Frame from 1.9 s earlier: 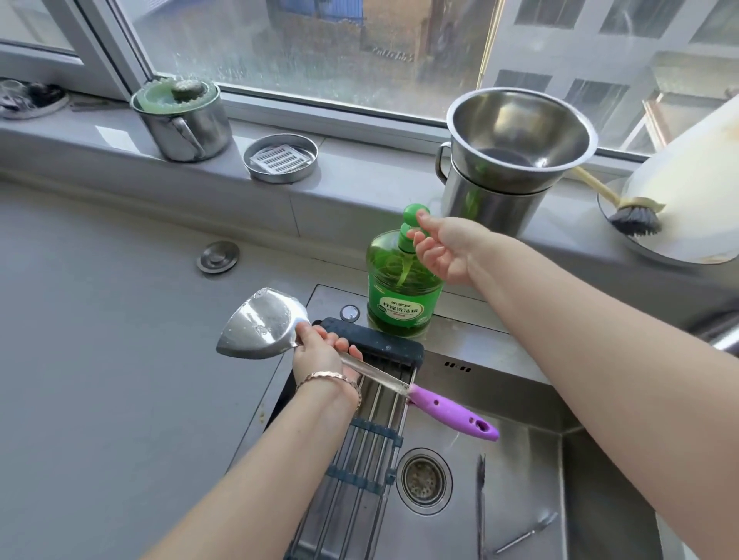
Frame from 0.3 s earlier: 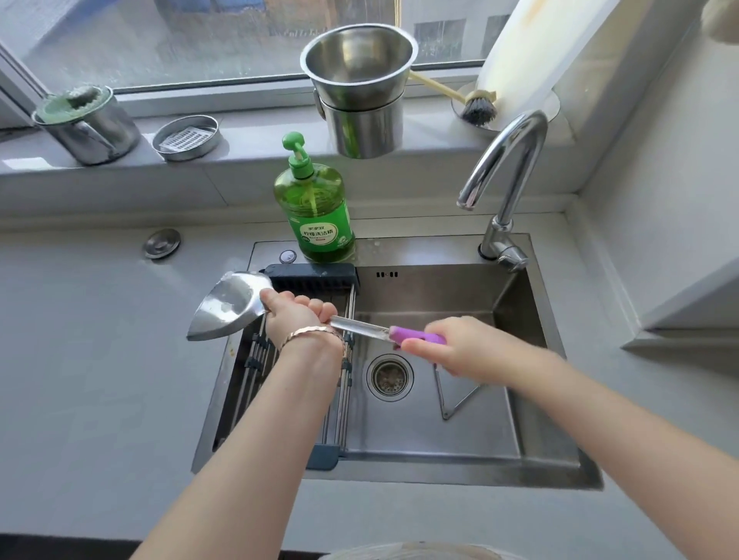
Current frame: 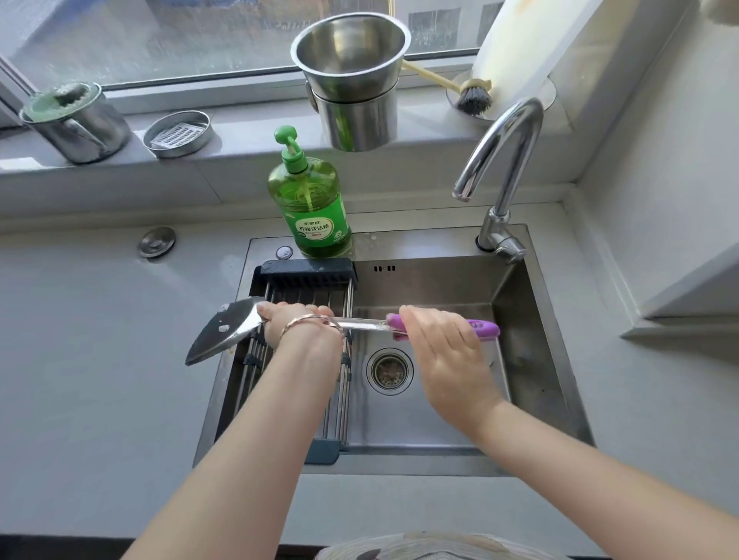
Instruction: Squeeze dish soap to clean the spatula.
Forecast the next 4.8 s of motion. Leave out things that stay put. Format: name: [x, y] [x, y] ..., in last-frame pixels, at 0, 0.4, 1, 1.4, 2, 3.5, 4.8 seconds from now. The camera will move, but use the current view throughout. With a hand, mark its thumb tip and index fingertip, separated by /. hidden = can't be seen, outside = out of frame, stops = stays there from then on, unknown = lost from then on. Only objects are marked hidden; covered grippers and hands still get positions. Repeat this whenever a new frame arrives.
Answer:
metal spatula with purple handle: [344, 323] [342, 324] [339, 325] [317, 317] [331, 333] [363, 336] [399, 315]
right hand: [429, 335]/[411, 304] [388, 338]/[423, 287] [400, 329]/[432, 292] [430, 316]/[413, 323] [379, 346]/[387, 357] [424, 363]/[420, 357] [437, 337]/[425, 378]

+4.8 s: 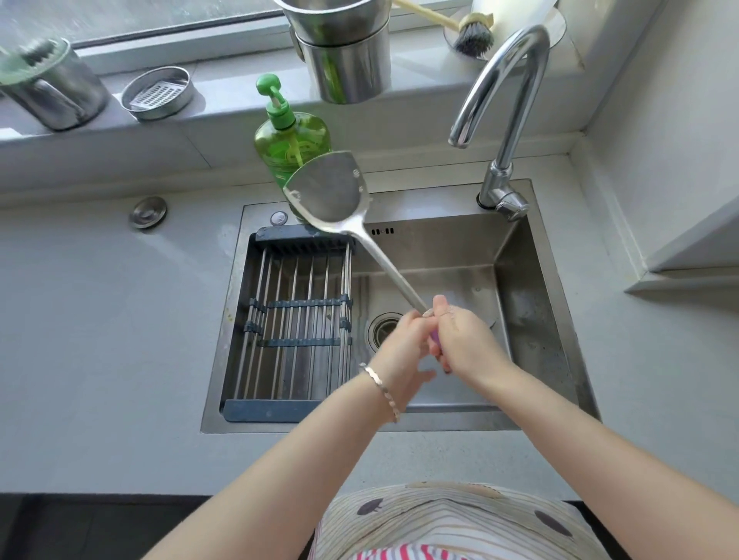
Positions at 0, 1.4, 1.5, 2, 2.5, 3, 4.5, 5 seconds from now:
metal spatula with purple handle: [395, 274] [436, 318] [432, 322] [416, 325] [423, 331] [435, 311] [281, 260] [286, 253]
left hand: [448, 323]/[444, 310] [401, 365]/[394, 375] [402, 371]/[392, 376] [413, 384]/[382, 369] [409, 386]/[387, 379] [391, 335]/[381, 340] [288, 262]/[265, 266] [300, 245]/[280, 258]
right hand: [434, 294]/[422, 335] [447, 356]/[406, 316] [469, 332]/[437, 288] [468, 338]/[424, 293] [464, 333]/[424, 306] [443, 350]/[396, 313] [271, 96]/[266, 102] [275, 101]/[268, 99]

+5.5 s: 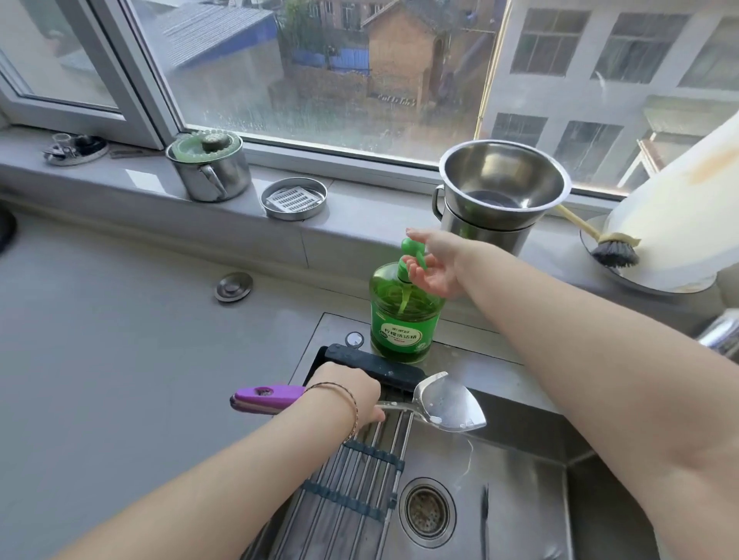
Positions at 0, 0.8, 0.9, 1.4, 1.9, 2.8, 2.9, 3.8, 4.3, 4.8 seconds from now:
metal spatula with purple handle: [363, 405] [363, 394] [360, 394] [379, 430] [428, 496] [445, 559] [452, 559] [446, 535] outside outside
left hand: [385, 406]/[351, 407] [384, 394]/[346, 397] [381, 392]/[345, 393] [411, 440]/[364, 430] [463, 512]/[418, 482] outside/[440, 552] outside/[443, 547] [486, 548]/[435, 539] outside outside
right hand: [399, 233]/[402, 263] [400, 238]/[408, 261] [401, 232]/[405, 260] [500, 372]/[467, 389] outside/[506, 485] outside/[589, 509] outside/[552, 533] outside outside outside

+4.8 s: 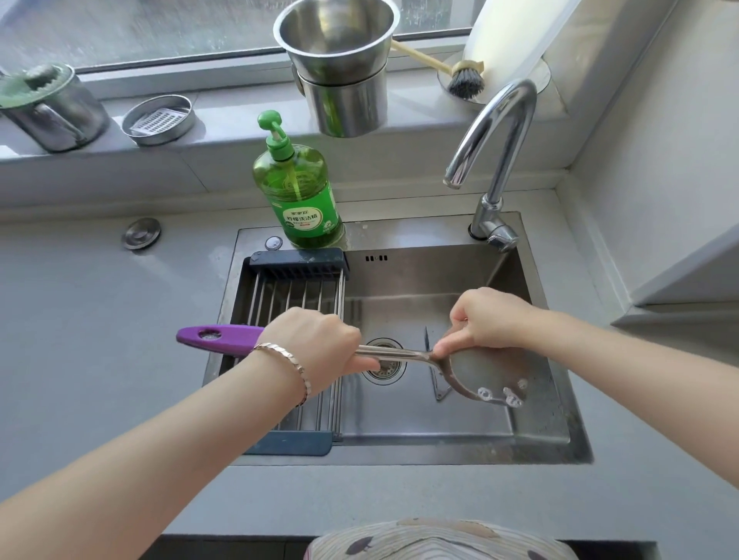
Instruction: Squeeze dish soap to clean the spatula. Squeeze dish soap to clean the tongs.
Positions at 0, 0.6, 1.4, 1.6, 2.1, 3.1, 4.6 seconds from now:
metal spatula with purple handle: [358, 350] [378, 347] [395, 352] [385, 336] [394, 357] [384, 372] [384, 372]
stainless steel tongs: [440, 372] [440, 372] [440, 372] [440, 372] [440, 372] [435, 340] [315, 264]
left hand: [383, 356]/[339, 346] [398, 346]/[358, 357] [413, 346]/[381, 359] [394, 325]/[393, 342] [390, 367]/[398, 366] [434, 352]/[433, 345] [296, 242]/[297, 255]
right hand: [429, 354]/[474, 336] [450, 314]/[459, 313] [504, 304]/[481, 322] [504, 309]/[483, 325] [469, 362]/[466, 371] [422, 340]/[419, 348] [250, 114]/[264, 124]

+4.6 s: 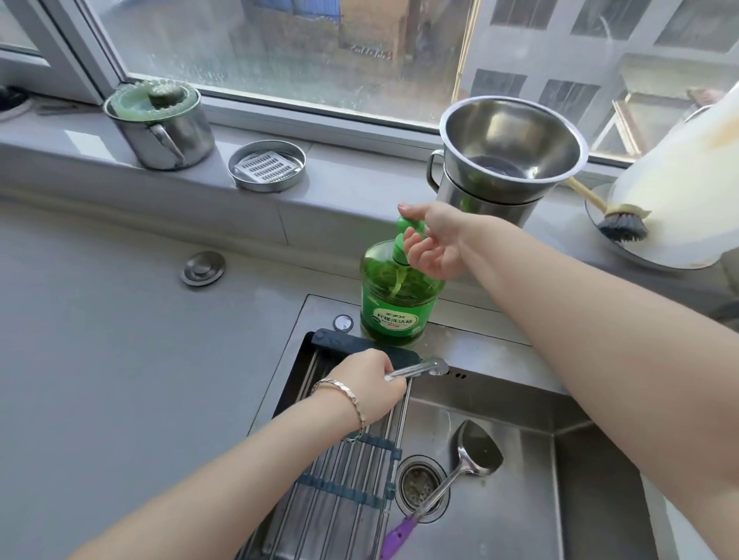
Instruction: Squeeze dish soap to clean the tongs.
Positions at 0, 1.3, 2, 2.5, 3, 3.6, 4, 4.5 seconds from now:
stainless steel tongs: [395, 379] [488, 484] [552, 541] outside outside outside outside outside
left hand: [399, 371]/[394, 385] [496, 525]/[507, 528] outside outside outside outside outside outside
right hand: [391, 211]/[412, 234] outside/[493, 460] outside outside/[607, 520] outside/[624, 512] outside/[596, 552] outside outside

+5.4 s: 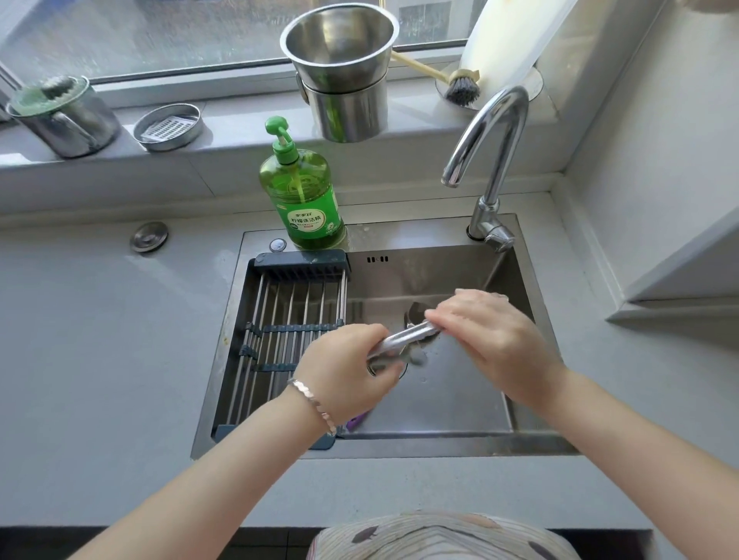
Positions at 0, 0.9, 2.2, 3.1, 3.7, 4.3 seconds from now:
stainless steel tongs: [410, 338] [408, 347] [398, 330] [395, 327] [393, 320] [403, 323]
left hand: [405, 351]/[388, 350] [411, 380]/[379, 363] [404, 356]/[407, 351] [391, 376]/[414, 344] [384, 377]/[408, 348] [390, 362]/[402, 346]
right hand: [450, 313]/[432, 305] [445, 314]/[439, 312] [454, 356]/[436, 329] [443, 350]/[415, 318] [435, 353]/[401, 323] [408, 310]/[392, 335]

